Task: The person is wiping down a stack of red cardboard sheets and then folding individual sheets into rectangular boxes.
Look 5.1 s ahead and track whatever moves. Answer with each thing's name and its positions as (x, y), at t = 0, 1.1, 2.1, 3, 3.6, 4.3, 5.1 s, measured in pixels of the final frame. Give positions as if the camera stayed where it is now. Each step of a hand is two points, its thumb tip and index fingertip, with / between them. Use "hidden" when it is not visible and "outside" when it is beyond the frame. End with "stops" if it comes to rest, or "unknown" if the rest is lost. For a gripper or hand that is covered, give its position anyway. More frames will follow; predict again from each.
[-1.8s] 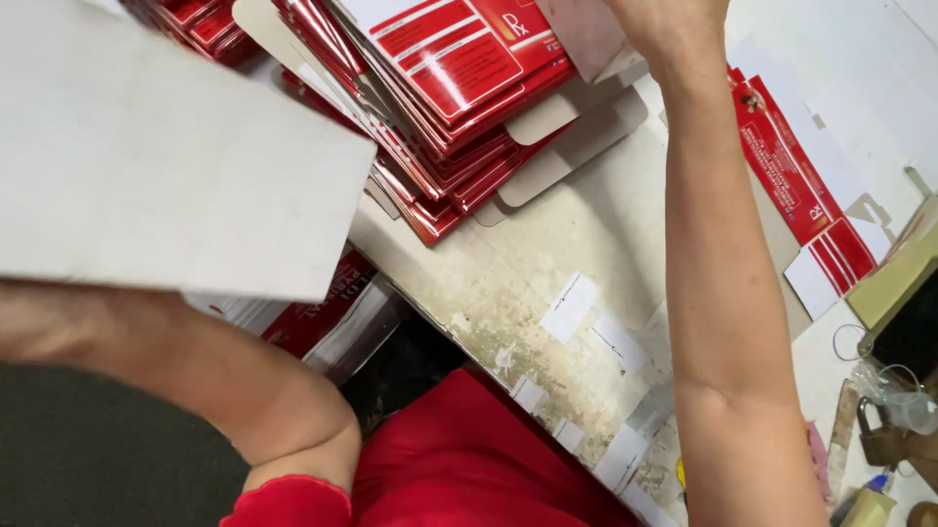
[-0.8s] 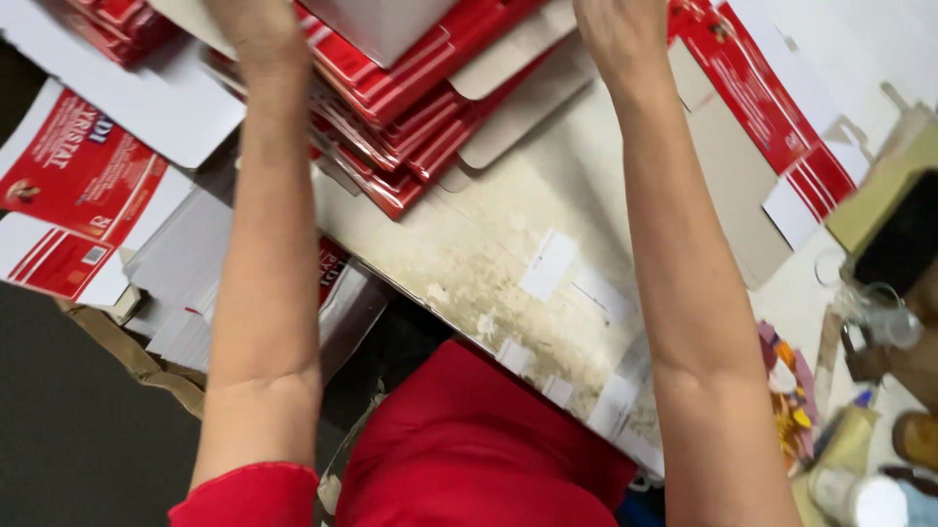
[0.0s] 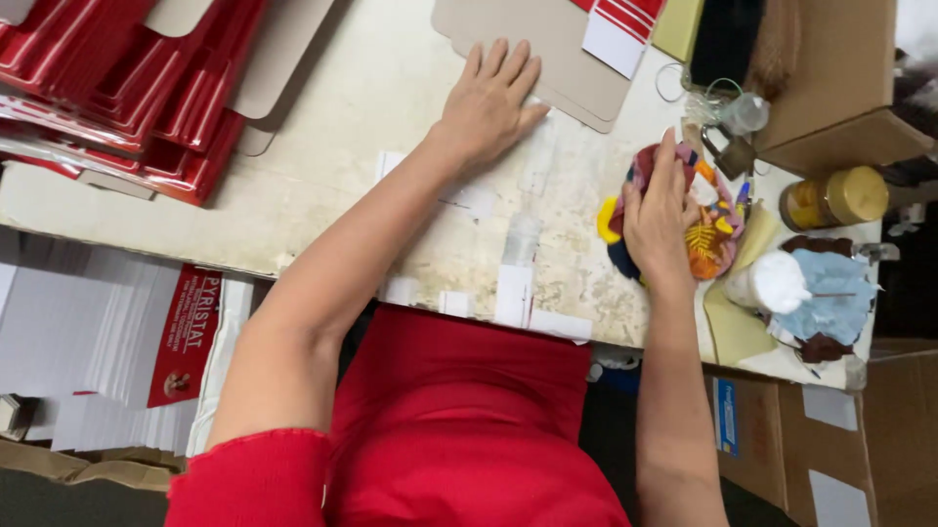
red and white printed carton: (554, 41) (434, 255) (490, 275) (526, 277) (497, 277) (491, 286) (478, 289)
left hand: (548, 109)/(541, 53) (299, 201)/(339, 178) (393, 234)/(386, 184) (457, 259)/(430, 203) (445, 268)/(411, 201) (443, 258)/(397, 228) (498, 187)/(513, 150)
right hand: (624, 190)/(669, 138) (554, 200)/(613, 142) (575, 260)/(662, 210) (797, 332)/(773, 301) (645, 235)/(623, 220) (449, 205)/(407, 177) (587, 242)/(659, 209)

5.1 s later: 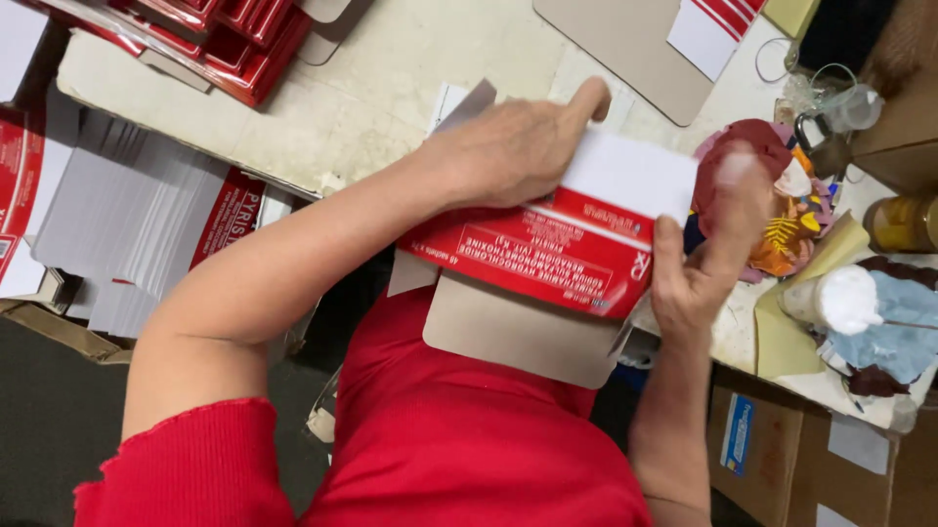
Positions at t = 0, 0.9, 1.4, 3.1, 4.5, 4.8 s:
red and white printed carton: (535, 249) (595, 293) (512, 248) (409, 133) stops
red and white printed carton: (652, 44) (652, 44) (652, 44) (519, 195) (537, 247) (522, 235)
left hand: (568, 138)/(592, 96) (597, 256)/(595, 247) (499, 184)/(492, 180) (376, 117)/(425, 96) (453, 138)/(476, 148) (438, 130)/(474, 164)
right hand: (661, 211)/(762, 182) (671, 202)/(688, 115) (643, 196)/(709, 147) (564, 263)/(638, 195) (713, 195)/(774, 169) (671, 211)/(712, 176)

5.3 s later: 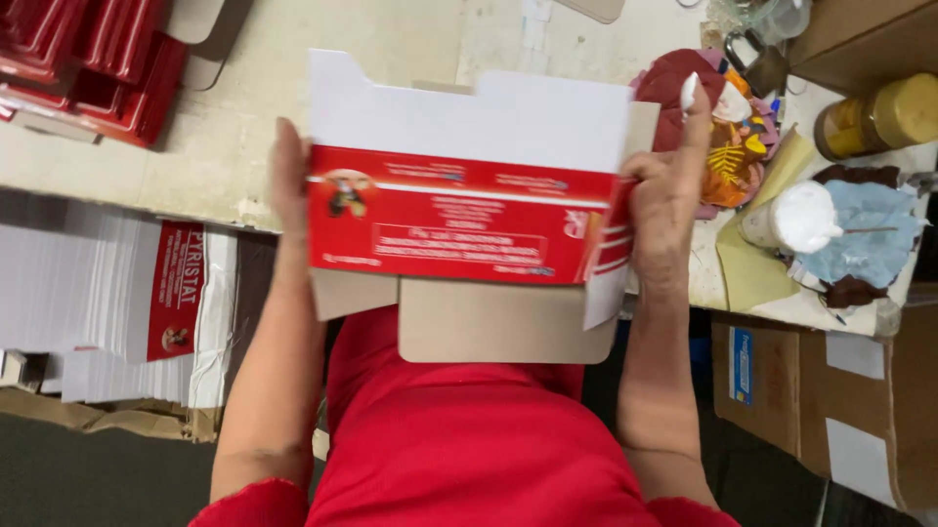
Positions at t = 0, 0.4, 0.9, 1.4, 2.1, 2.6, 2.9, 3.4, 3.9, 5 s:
red and white printed carton: (469, 220) (494, 214) (516, 226) (513, 226) (498, 215) (475, 228) (458, 224) (485, 244) (522, 256) (464, 215)
red and white printed carton: (594, 9) (594, 9) (594, 9) (594, 9) (594, 9) (594, 9) (594, 9) (594, 9) (594, 9) outside
left hand: (316, 142)/(344, 139) (389, 175)/(366, 88) (456, 236)/(409, 137) (458, 232)/(406, 140) (449, 220)/(383, 139) (439, 227)/(380, 184) (430, 214)/(428, 129) (488, 145)/(497, 117) (537, 254)/(515, 261) (435, 146)/(451, 93)
right hand: (654, 172)/(701, 97) (553, 205)/(655, 116) (715, 207)/(758, 149) (760, 208)/(760, 179) (678, 154)/(673, 142) (451, 146)/(396, 131) (567, 169)/(610, 118) (569, 214)/(651, 128) (562, 150)/(569, 10) (541, 8)/outside

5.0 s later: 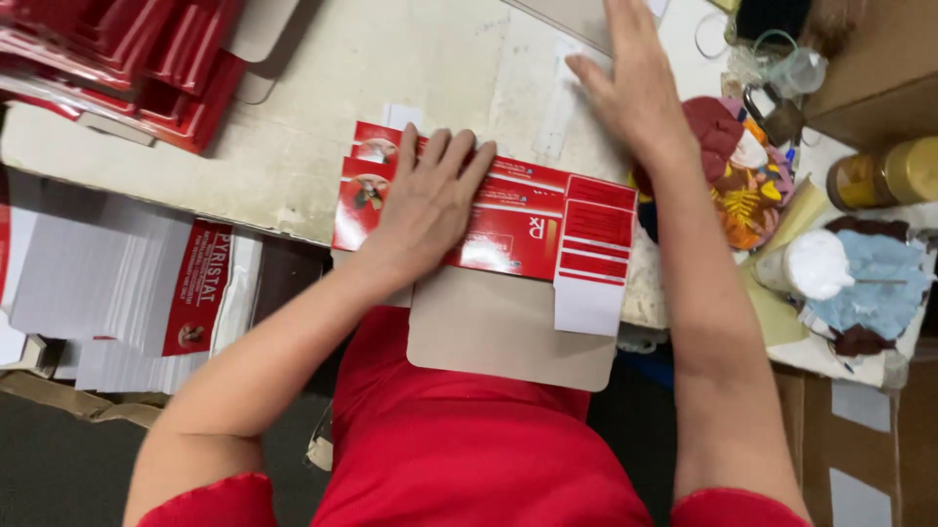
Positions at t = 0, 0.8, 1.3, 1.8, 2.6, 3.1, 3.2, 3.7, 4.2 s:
red and white printed carton: (491, 249) hidden hidden (370, 172) stops
red and white printed carton: (579, 22) (486, 202) (462, 228) (532, 257) (488, 244) (535, 251) (534, 251) (538, 252) (525, 246)
left hand: (469, 184)/(488, 139) (450, 218)/(446, 191) (307, 132)/(364, 123) (417, 186)/(429, 182) (390, 185)/(370, 104) (487, 257)/(428, 152) (490, 260)/(444, 159) (493, 254)/(443, 159) (487, 255)/(433, 162)
right hand: (574, 69)/outside (612, 282)/(654, 177) (536, 232)/(601, 146) (700, 182)/(761, 112) (565, 228)/(654, 165) (671, 232)/(728, 182) (763, 259)/(781, 216) (803, 259)/(808, 225) (694, 215)/(680, 190)

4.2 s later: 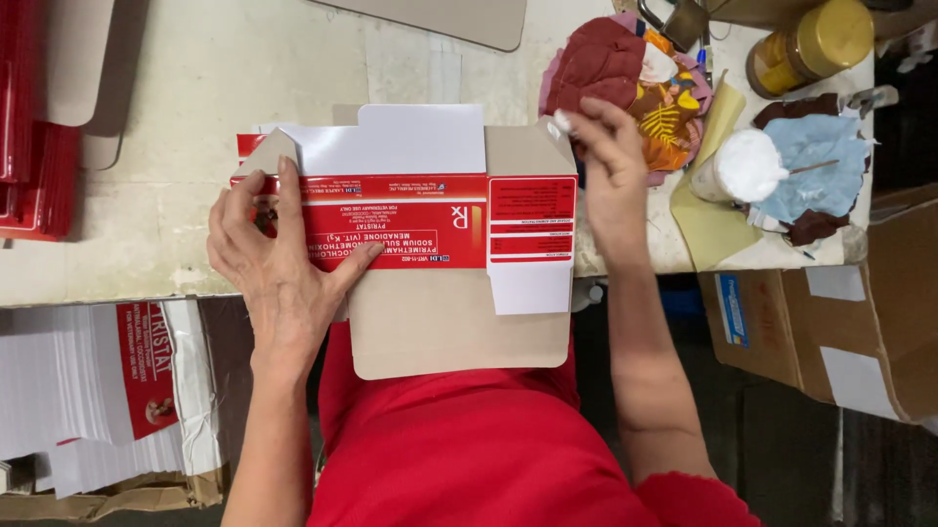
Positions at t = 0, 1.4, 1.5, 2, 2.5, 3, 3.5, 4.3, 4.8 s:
red and white printed carton: (418, 234) (338, 279) (339, 298) (328, 327) (335, 338) (343, 273) (321, 263) hidden hidden
red and white printed carton: (440, 18) (440, 18) (440, 18) (440, 18) (440, 18) (440, 18) outside (344, 222) (339, 234)
left hand: (387, 253)/(290, 172) (360, 138)/(379, 74) (376, 147)/(385, 108) (424, 288)/(415, 284) (428, 262)/(417, 241) (338, 197)/(329, 159) (337, 194)/(335, 130) (268, 214)/(271, 176) (132, 194)/(196, 150)
right hand: (590, 152)/(567, 130) (532, 181)/(638, 137) (520, 190)/(621, 137) (448, 192)/(430, 41) (469, 221)/(403, 118) (470, 153)/(519, 81) (410, 42)/outside (412, 247)/(456, 140) (453, 117)/(504, 7)

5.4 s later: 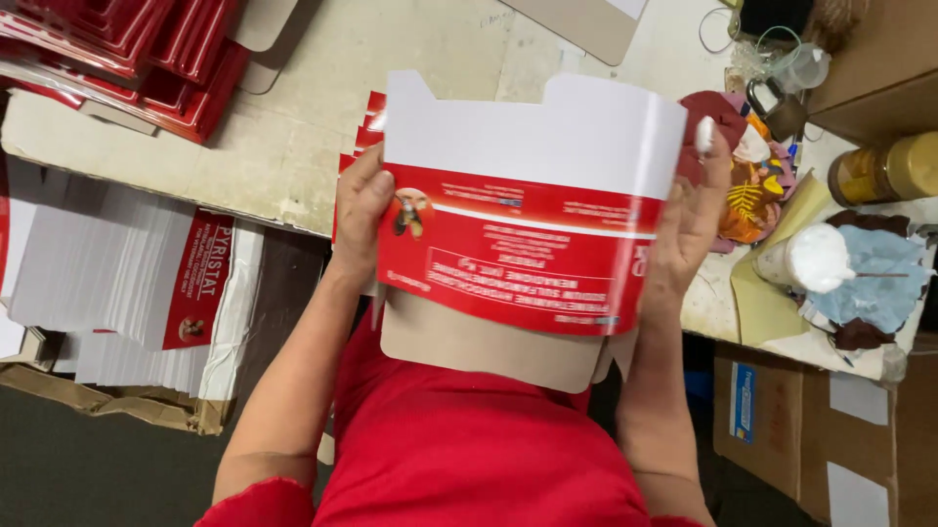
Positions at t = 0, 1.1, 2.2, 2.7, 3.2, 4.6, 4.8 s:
red and white printed carton: (520, 242) (557, 233) (549, 224) (491, 248) (470, 236) (533, 274) (538, 271)
left hand: (376, 172)/(401, 156) (484, 234)/(430, 138) (482, 228)/(417, 148) (470, 227)/(407, 186) (471, 223)/(487, 143) (553, 249)/(536, 232) (541, 245)/(519, 239)
right hand: (669, 184)/(715, 137) (766, 240)/(791, 198) (704, 206)/(683, 174) (467, 147)/(406, 115) (620, 198)/(681, 151) (609, 211)/(619, 98) (723, 186)/(751, 103)

